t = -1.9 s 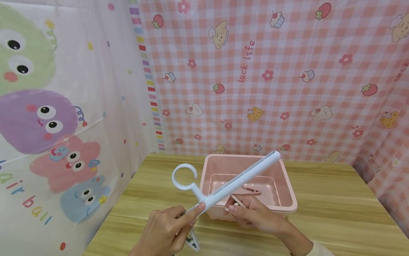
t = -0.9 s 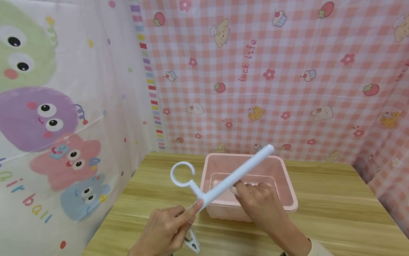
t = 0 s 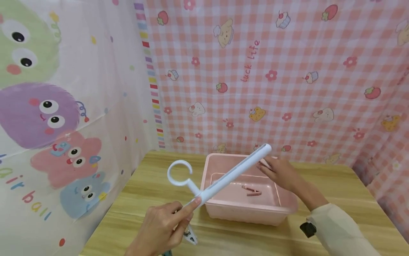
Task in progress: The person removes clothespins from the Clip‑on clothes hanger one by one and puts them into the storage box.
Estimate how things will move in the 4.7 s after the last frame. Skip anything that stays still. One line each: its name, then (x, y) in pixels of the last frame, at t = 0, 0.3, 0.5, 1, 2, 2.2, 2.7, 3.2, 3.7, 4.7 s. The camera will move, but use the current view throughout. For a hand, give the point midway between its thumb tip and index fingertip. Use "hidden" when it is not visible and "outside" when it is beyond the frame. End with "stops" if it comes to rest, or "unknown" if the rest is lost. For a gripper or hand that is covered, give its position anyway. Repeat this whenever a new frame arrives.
pale blue plastic clothes hanger: (205, 196) (208, 196) (206, 196) (208, 194) (215, 204) (216, 207) (221, 213) (228, 213) (263, 194) (298, 207)
pale pink clothespin: (263, 162) (261, 150) (259, 144) (257, 150) hidden hidden hidden (248, 189) hidden hidden
orange clothespin: hidden hidden hidden hidden hidden hidden hidden hidden (189, 197) (216, 187)
teal clothespin: (167, 253) (169, 254) (167, 254) (168, 253) (168, 251) (167, 252) (170, 254) (177, 251) (207, 202) (237, 204)
left hand: (194, 204) (197, 205) (196, 205) (197, 203) (204, 209) (206, 211) (212, 216) (216, 207) (183, 179) (223, 187)

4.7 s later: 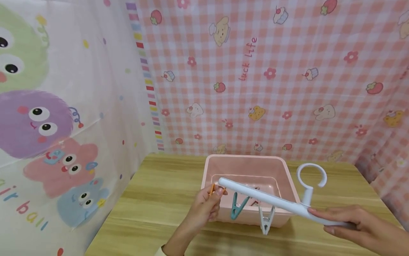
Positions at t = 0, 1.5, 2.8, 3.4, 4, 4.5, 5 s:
pale blue plastic clothes hanger: (300, 210) (307, 210) (306, 211) (310, 213) (314, 216) (312, 214) (311, 213)
orange clothespin: (215, 191) (219, 191) (217, 193) (223, 194) (225, 196) (227, 199) (223, 193)
right hand: (312, 215) (319, 216) (320, 217) (322, 219) (327, 224) (325, 222) (323, 221)

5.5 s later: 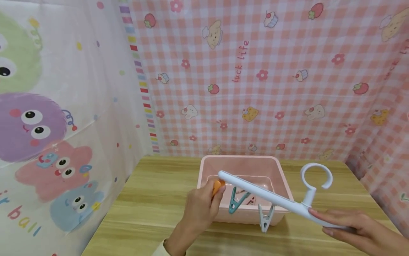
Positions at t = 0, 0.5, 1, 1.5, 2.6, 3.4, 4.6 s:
pale blue plastic clothes hanger: (301, 209) (299, 210) (319, 207) (321, 210) (324, 208) (322, 207) (313, 206)
orange clothespin: (217, 186) (218, 186) (211, 171) (225, 148) (221, 187) stops
teal clothespin: (235, 203) (236, 205) (253, 195) (255, 197) (259, 194) (257, 192) (250, 193)
left hand: (222, 183) (219, 180) (213, 170) (224, 150) (232, 146) (234, 139) (246, 180)
right hand: (313, 216) (311, 217) (327, 214) (330, 217) (333, 215) (330, 213) (322, 214)

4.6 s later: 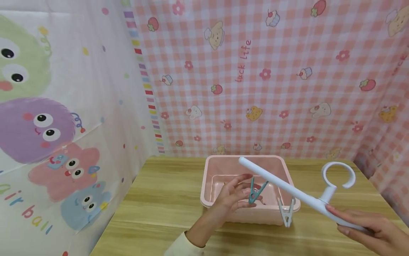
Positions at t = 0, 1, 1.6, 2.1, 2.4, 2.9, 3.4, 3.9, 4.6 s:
pale blue plastic clothes hanger: (319, 206) (315, 209) (314, 208) (313, 209) (315, 209) (313, 208) stops
teal clothespin: (254, 193) (248, 189) (251, 190) (248, 190) (246, 189) (245, 189) (247, 193) (245, 189) (247, 188)
left hand: (249, 179) (258, 189) (255, 190) (254, 188) (256, 186) (254, 188) (253, 187) (254, 186) (250, 188)
right hand: (328, 213) (324, 216) (323, 215) (323, 216) (324, 216) (322, 215) (322, 215) stops

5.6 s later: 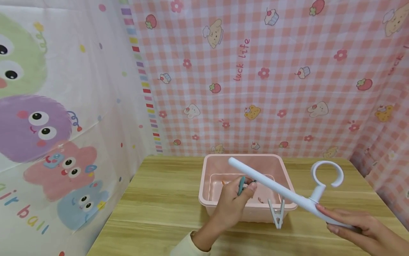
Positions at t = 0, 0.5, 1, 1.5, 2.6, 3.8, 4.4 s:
pale blue plastic clothes hanger: (309, 206) (310, 206) (309, 206) (310, 206) (310, 207) (320, 206) (320, 208)
teal clothespin: (243, 186) (246, 190) (245, 191) (244, 184) (257, 189) (232, 174) (229, 151)
left hand: (253, 184) (252, 184) (251, 183) (253, 182) (252, 182) (233, 175) (228, 154)
right hand: (318, 212) (319, 214) (318, 213) (318, 212) (318, 214) (330, 214) (329, 216)

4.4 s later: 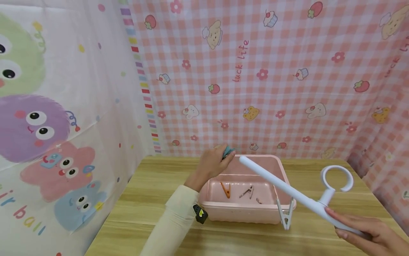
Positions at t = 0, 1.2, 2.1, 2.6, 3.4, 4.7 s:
pale blue plastic clothes hanger: (318, 208) (318, 208) (318, 208) (318, 208) (316, 206) (310, 205)
teal clothespin: (228, 151) (225, 137) (226, 187) stops
left hand: (227, 155) (225, 138) (231, 135) (230, 135) (237, 156) (280, 196)
right hand: (327, 216) (327, 215) (325, 215) (326, 216) (323, 214) (317, 213)

